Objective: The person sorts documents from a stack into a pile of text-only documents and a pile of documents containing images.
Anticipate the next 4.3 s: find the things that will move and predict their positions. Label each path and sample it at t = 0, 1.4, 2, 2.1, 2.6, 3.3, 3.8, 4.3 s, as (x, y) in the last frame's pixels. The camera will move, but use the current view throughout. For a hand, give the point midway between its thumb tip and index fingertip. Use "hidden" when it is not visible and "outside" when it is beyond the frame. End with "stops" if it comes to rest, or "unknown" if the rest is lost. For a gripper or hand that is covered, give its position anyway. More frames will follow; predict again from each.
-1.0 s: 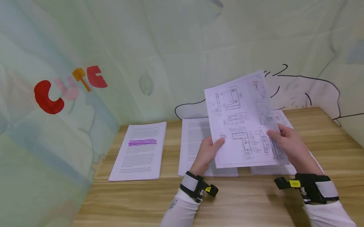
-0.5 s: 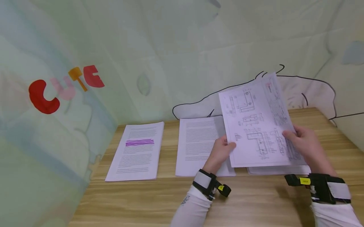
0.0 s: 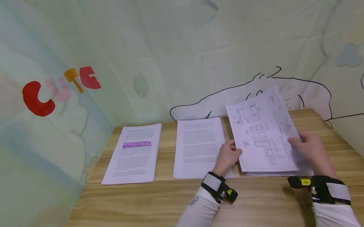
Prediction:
technical drawing sheet: (263, 132) (265, 142) (269, 141) stops
left hand: (243, 145) (247, 153) (227, 134) (219, 132) (182, 130) (140, 144) (124, 158) (123, 161)

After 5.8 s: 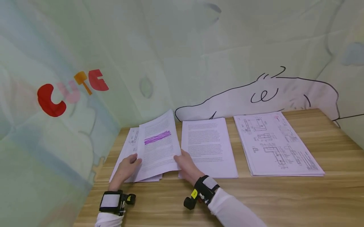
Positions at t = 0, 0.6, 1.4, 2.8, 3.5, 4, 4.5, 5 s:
text sheet with purple highlight: (158, 146) (172, 136) (204, 133) (206, 146) stops
technical drawing sheet with red stamp: (130, 146) (130, 146) (130, 146) (130, 146) (130, 146) (130, 146) (130, 146) (140, 151)
left hand: (142, 156) (159, 141) (189, 139) (188, 149) (185, 145) (168, 141) (140, 151) (136, 156)
right hand: (179, 152) (195, 144) (225, 135) (230, 145) (231, 141) (217, 141) (193, 151) (175, 156)

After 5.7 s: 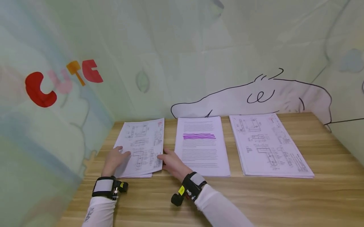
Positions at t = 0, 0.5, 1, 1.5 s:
technical drawing sheet with red stamp: (140, 147) (143, 147) (153, 136) (167, 135)
left hand: (129, 150) (132, 150) (137, 144) (153, 140)
right hand: (163, 151) (168, 152) (177, 144) (190, 139)

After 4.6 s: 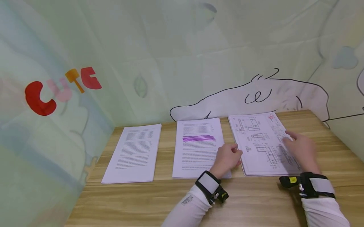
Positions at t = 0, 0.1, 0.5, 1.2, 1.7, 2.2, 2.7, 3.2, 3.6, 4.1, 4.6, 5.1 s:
plain text sheet: (134, 152) (134, 152) (134, 152) (134, 152) (134, 152) (134, 152) (136, 152) (139, 151) (147, 151) (153, 142) (166, 134) (192, 135)
left hand: (243, 148) (239, 145) (210, 139) (158, 144) (135, 152) (126, 158) (127, 158) (130, 159) (136, 160) (137, 150) (152, 142) (174, 141)
right hand: (289, 134) (284, 132) (260, 130) (220, 136) (193, 142) (173, 150) (163, 156) (165, 155) (166, 159) (176, 151) (192, 145) (218, 135)

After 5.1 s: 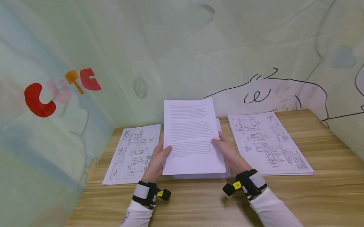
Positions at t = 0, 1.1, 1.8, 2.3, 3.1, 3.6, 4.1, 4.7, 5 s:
plain text sheet: (192, 136) (200, 146) stops
left hand: (174, 141) (181, 151) (180, 149) (171, 145) (136, 148) (128, 156) (128, 159) (130, 159) (132, 159)
right hand: (217, 135) (227, 142) (225, 145) (219, 140) (187, 142) (171, 149) (165, 153) stops

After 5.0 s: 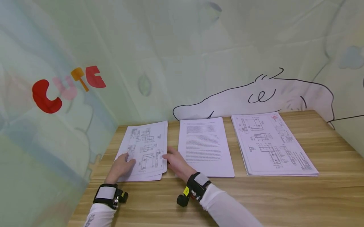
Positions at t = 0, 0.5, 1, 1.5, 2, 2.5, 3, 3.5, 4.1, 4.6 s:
technical drawing sheet with red corner stamp: (145, 149) (150, 150) (157, 139) (172, 131) (191, 130) (210, 127) (234, 127) (258, 132) (266, 140) (267, 142)
left hand: (135, 156) (139, 155) (139, 149) (158, 141) (175, 137) (192, 135) (215, 140) (236, 148) (246, 153) (249, 155)
right hand: (168, 150) (168, 155) (179, 146) (197, 139) (214, 134) (235, 131) (261, 129) (286, 131) (299, 139) (301, 142)

